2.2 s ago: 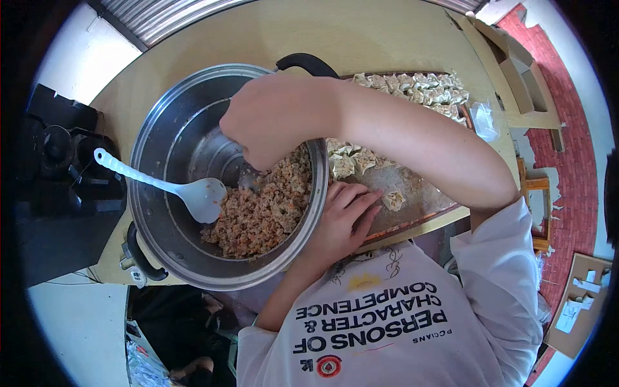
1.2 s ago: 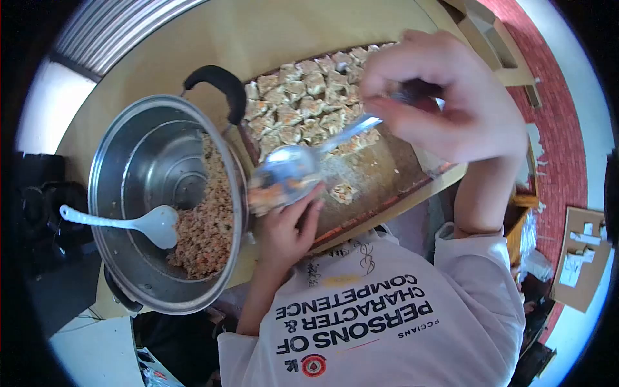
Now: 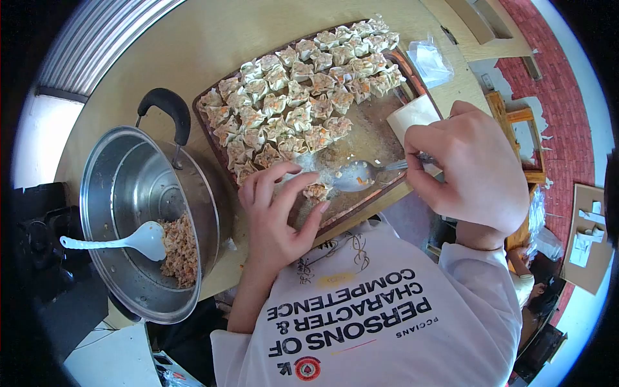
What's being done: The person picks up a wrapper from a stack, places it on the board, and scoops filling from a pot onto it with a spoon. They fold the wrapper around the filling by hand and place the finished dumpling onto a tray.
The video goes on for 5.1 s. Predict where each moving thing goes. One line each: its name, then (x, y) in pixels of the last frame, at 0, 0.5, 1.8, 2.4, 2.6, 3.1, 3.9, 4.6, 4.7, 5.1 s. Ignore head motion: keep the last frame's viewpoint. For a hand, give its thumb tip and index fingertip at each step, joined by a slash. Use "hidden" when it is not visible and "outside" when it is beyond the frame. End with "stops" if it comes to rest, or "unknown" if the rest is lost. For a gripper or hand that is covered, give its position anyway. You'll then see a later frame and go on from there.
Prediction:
metal spoon: (372, 171) (362, 173) (351, 176) (351, 175) (356, 168) (277, 188) (178, 219) stops
left hand: (315, 203)/(315, 192) (302, 205)/(307, 192) (306, 209)/(299, 188) unknown
right hand: (420, 159)/(428, 161) (410, 164)/(416, 165) (397, 174)/(408, 175) (395, 170)/(405, 172) (400, 167)/(409, 166) (229, 243)/(208, 223) (334, 211)/(333, 179) (339, 211)/(341, 197) (340, 207)/(342, 194) (338, 205)/(336, 198)

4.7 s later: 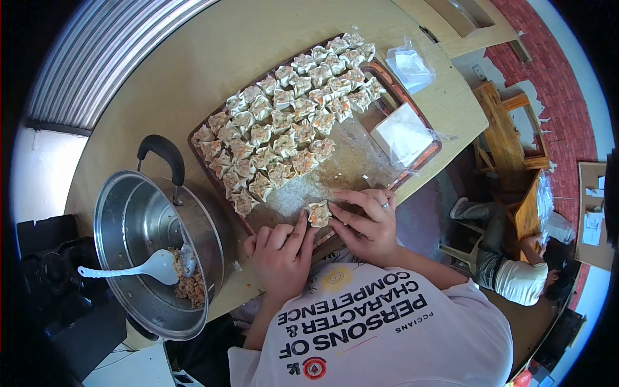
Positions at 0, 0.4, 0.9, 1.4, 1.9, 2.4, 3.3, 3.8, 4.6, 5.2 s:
folded dumpling: (318, 215) (316, 214) (317, 212) (355, 166) (345, 141) stops
left hand: (314, 234)/(305, 215) (310, 231)/(306, 225) (281, 243)/(276, 227) (279, 240)/(275, 226) (279, 240)/(278, 227) stops
right hand: (333, 224)/(333, 211) (331, 222)/(328, 216) (328, 226)/(321, 196) (354, 183)/(370, 158) (342, 154)/(357, 137) (340, 154)/(351, 135) (416, 168)/(422, 151) (414, 170)/(417, 149) (412, 165)/(414, 142) (416, 160)/(418, 143)

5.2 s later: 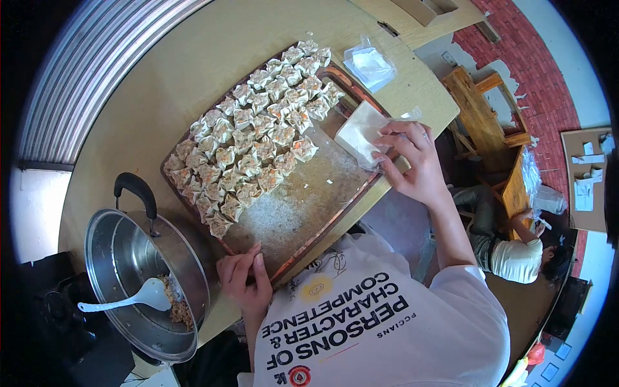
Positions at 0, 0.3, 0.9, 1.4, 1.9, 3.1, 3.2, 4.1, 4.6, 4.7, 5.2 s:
right hand: (382, 160)/(381, 143) (385, 160)/(386, 145) (388, 161)/(385, 149) (389, 160)/(382, 146) (390, 160)/(378, 147) (389, 154)/(385, 146) (389, 154)/(384, 148) (396, 163)/(392, 152) (395, 161)/(390, 151) (396, 161)/(390, 151) (397, 150)/(398, 140)

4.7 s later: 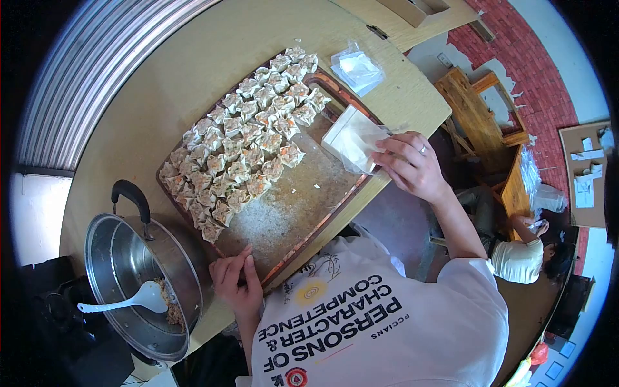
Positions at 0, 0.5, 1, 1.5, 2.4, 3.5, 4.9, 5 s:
square dumpling wrapper: (360, 139) (362, 139) (357, 138) (355, 136) (390, 143) (263, 231) stops
right hand: (384, 164)/(376, 154) (384, 153)/(384, 143) (376, 141)/(372, 131) (377, 136)/(377, 129) (411, 123)/(415, 109) (302, 230)/(296, 217) (295, 246)/(289, 234) (300, 235)/(292, 219)

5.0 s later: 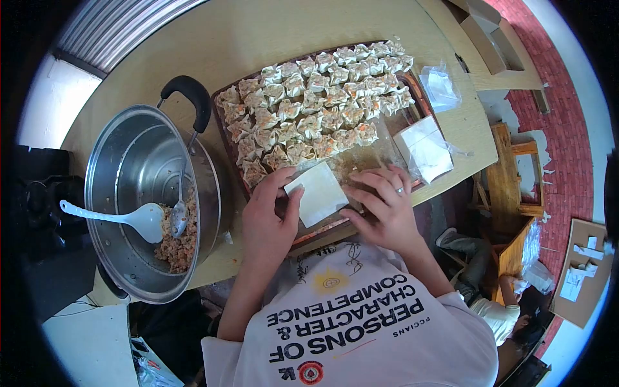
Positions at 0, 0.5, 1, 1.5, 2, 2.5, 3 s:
metal spoon: (180, 200) (180, 200) (180, 200) (188, 200) (179, 210) (171, 192) (162, 171)
left hand: (297, 192)/(291, 172) (302, 188)/(301, 172) (288, 209)/(286, 196) (295, 214)/(290, 199) (302, 218)/(296, 205) stops
right hand: (345, 213)/(348, 194) (352, 221)/(349, 207) (192, 198)/(171, 187) (183, 164)/(178, 162) (181, 174)/(180, 168) (157, 175)/(157, 173) (157, 143)/(151, 141)

